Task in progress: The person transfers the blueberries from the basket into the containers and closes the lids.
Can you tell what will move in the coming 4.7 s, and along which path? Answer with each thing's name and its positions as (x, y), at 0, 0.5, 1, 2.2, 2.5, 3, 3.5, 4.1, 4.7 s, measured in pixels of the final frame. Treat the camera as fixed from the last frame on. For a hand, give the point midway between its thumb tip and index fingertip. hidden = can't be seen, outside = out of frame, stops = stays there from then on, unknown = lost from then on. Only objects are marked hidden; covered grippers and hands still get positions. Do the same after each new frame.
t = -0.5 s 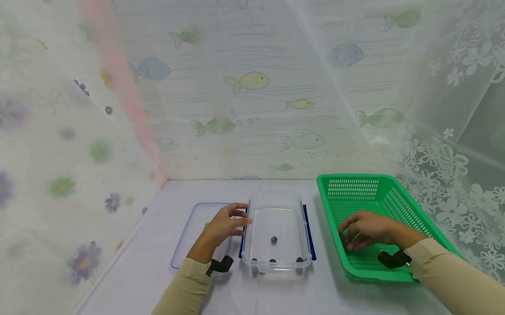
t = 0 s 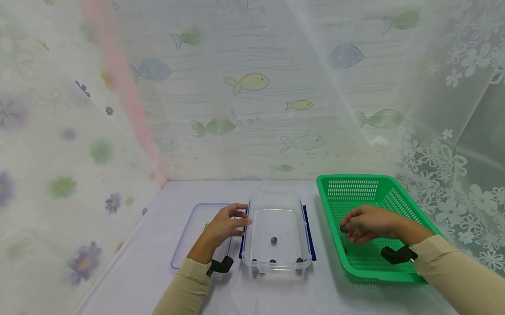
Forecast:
blueberry: (344, 229) (341, 220) (319, 219) (287, 241) (276, 271) stops
right hand: (341, 227) (336, 219) (317, 217) (291, 219) (293, 218) (302, 211) (325, 196) (349, 192) (367, 194)

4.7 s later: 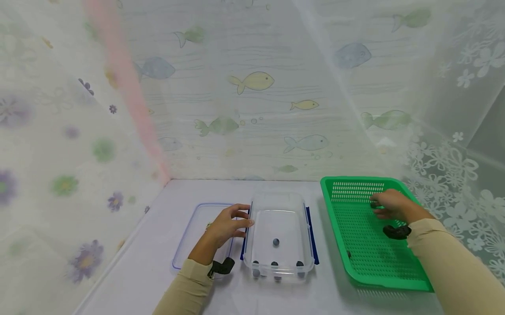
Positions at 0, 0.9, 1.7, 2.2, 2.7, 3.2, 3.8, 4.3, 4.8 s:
blueberry: (373, 205) (357, 205) (338, 204) (335, 205) (337, 204) (338, 202) (331, 200) (308, 212) (305, 219)
right hand: (373, 196) (361, 202) (343, 199) (334, 199) (335, 198) (338, 200) (328, 196) (308, 208) (304, 214)

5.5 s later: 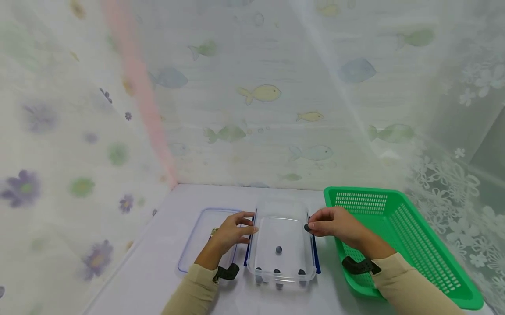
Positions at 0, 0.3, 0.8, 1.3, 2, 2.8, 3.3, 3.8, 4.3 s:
blueberry: (307, 227) (305, 225) (302, 223) (300, 222) (266, 258) stops
right hand: (306, 225) (306, 226) (306, 226) (305, 226) (305, 224) (336, 226) (351, 242) (349, 257) (346, 259)

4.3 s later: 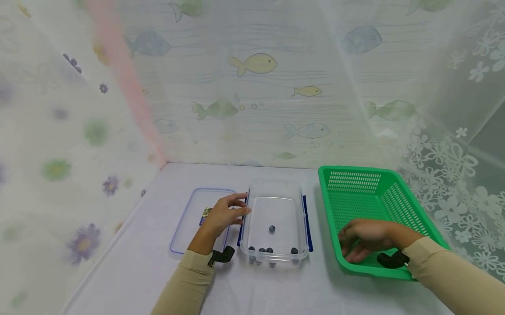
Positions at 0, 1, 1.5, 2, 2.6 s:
blueberry: hidden hidden (339, 222) (320, 213) (300, 218)
right hand: (338, 239) (333, 230) (336, 219) (318, 211) (298, 215)

